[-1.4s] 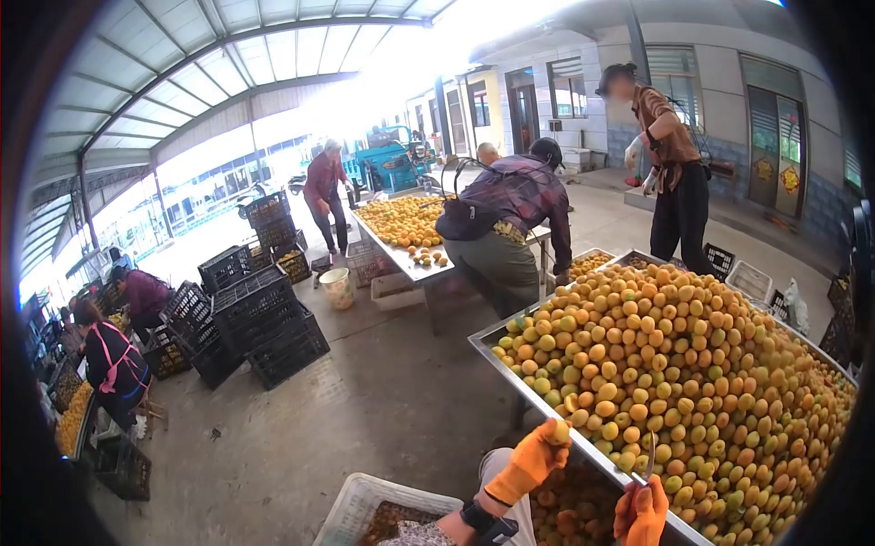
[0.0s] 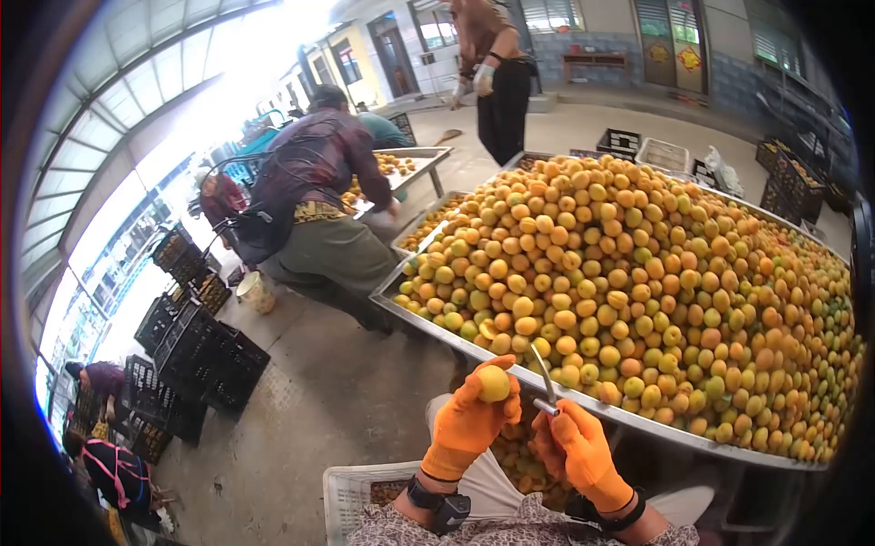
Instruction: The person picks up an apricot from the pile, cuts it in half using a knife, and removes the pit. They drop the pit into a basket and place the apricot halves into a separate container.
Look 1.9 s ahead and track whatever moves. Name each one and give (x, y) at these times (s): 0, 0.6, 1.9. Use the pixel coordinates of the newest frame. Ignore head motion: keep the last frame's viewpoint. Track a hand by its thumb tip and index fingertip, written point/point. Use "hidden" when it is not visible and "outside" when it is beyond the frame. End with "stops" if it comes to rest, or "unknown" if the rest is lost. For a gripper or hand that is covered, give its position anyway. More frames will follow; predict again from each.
yellow apricot: (494, 384) (606, 411) (564, 425)
small knife with red handle: (548, 386) (681, 465) (627, 439)
left hand: (470, 376)/(509, 361) (579, 402)/(625, 394) (557, 413)/(585, 407)
right hand: (556, 411)/(540, 423) (676, 490)/(678, 485) (607, 461)/(606, 461)

